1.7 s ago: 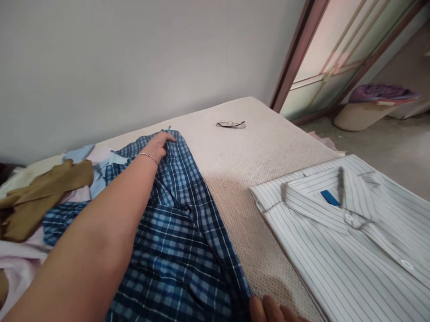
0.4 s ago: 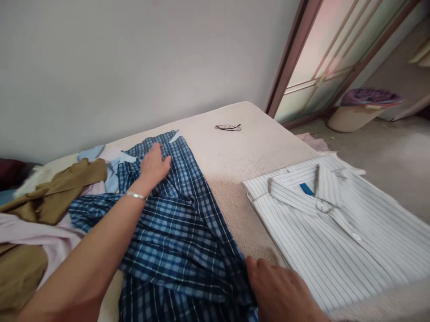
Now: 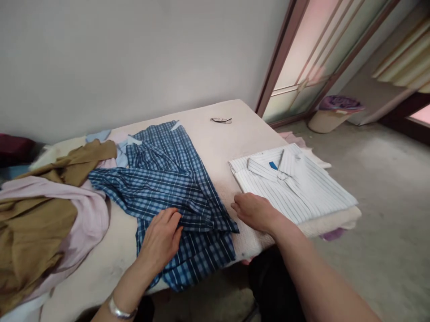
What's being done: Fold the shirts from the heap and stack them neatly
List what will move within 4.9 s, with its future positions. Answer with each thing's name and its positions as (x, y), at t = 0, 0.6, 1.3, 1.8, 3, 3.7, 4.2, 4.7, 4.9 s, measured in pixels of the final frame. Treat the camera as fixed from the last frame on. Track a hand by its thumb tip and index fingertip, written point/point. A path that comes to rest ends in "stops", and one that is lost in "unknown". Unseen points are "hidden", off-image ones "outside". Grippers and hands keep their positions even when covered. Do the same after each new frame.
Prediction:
blue plaid shirt: (176, 199) (171, 201) (168, 197) (169, 196) (168, 197) (166, 197) (166, 198) stops
left hand: (178, 225)/(182, 221) (184, 244)/(186, 241) (187, 246)/(198, 239) (189, 245)/(198, 237) (217, 272)/(217, 245) (213, 273)/(220, 245) (216, 275)/(220, 245) (208, 271)/(217, 248) (208, 269)/(218, 250)
right hand: (235, 204)/(239, 209) (236, 218)/(235, 220) (210, 188)/(217, 191) (214, 187)/(221, 190) (224, 207)/(234, 213) (226, 222)/(239, 228) (226, 212)/(235, 215) (225, 202)/(230, 200) (231, 200)/(234, 198)

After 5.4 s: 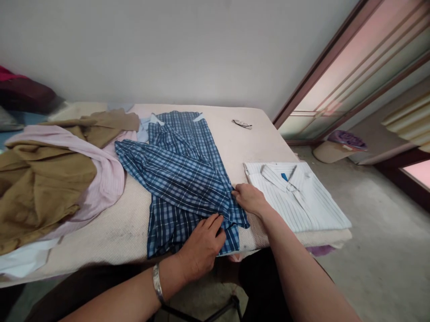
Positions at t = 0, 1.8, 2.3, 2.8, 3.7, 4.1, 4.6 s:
left hand: (212, 247)/(224, 233) (135, 169)/(128, 170) (130, 144)/(123, 147) (125, 117)/(120, 119) (198, 141)/(194, 132) (207, 155)/(205, 146) (168, 186)/(166, 187)
right hand: (234, 192)/(236, 195) (231, 199)/(234, 200) (228, 206)/(231, 210) (220, 216)/(216, 205) (229, 204)/(228, 209) (232, 204)/(237, 206) (217, 192)/(222, 193)

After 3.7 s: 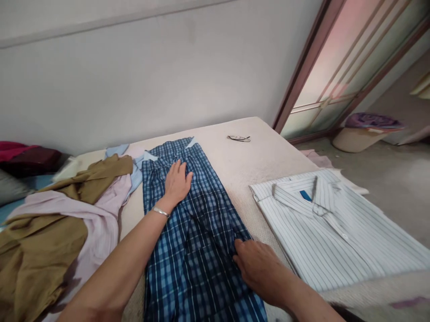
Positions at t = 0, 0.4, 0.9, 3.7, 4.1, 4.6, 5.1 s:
left hand: (191, 174)/(186, 164) (204, 188)/(201, 176) (160, 242)/(159, 242) (189, 158)/(179, 154) (198, 159)/(197, 154) (202, 162)/(201, 155) (201, 170)/(198, 165)
right hand: (240, 254)/(240, 260) (243, 253)/(251, 254) (220, 240)/(228, 239) (224, 252)/(223, 255) (217, 253)/(222, 254) (216, 251)/(221, 253) (205, 258)/(207, 226)

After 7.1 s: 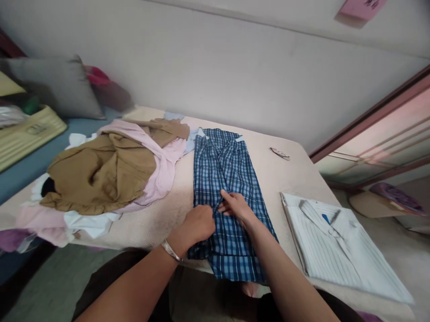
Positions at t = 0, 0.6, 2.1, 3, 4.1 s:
left hand: (209, 217)/(208, 218) (210, 217)/(208, 220) (209, 217)/(211, 214) (206, 228)/(209, 229) (224, 240)/(212, 235)
right hand: (221, 190)/(221, 200) (206, 188)/(197, 177) (214, 156)/(215, 149) (208, 148)/(211, 145) (224, 161)/(232, 163)

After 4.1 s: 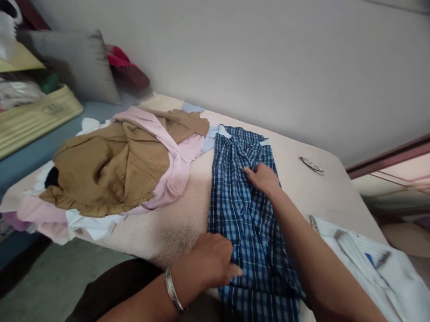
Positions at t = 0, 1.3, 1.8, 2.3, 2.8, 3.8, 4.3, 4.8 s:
blue plaid shirt: (247, 210) (249, 208) (252, 207) (249, 207) (253, 211) (250, 213) (239, 196) (247, 194)
left hand: (241, 272)/(226, 259) (203, 217)/(197, 216) (220, 226)/(210, 221) (208, 222)/(200, 229) (231, 220)/(235, 202) (222, 161)/(219, 156) (225, 136)/(222, 132) (230, 134)/(229, 137)
right hand: (246, 167)/(255, 171) (210, 194)/(215, 178) (233, 284)/(233, 249) (224, 286)/(216, 276) (222, 300)/(216, 279) (280, 193)/(283, 193) (268, 143)/(270, 141) (287, 139)/(284, 144)

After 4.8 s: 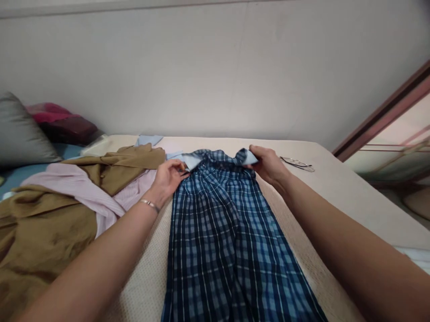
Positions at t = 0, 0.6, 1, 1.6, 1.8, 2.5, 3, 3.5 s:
blue plaid shirt: (223, 241) (231, 259) (228, 258) (236, 315) (236, 315) outside (234, 318) (226, 266)
left hand: (181, 162)/(180, 165) (185, 187)/(180, 190) (202, 200)/(200, 181) outside outside outside outside (179, 239)/(175, 228)
right hand: (250, 147)/(249, 154) (256, 184)/(263, 186) (229, 197)/(230, 178) outside/(321, 296) outside outside outside (276, 251)/(274, 243)

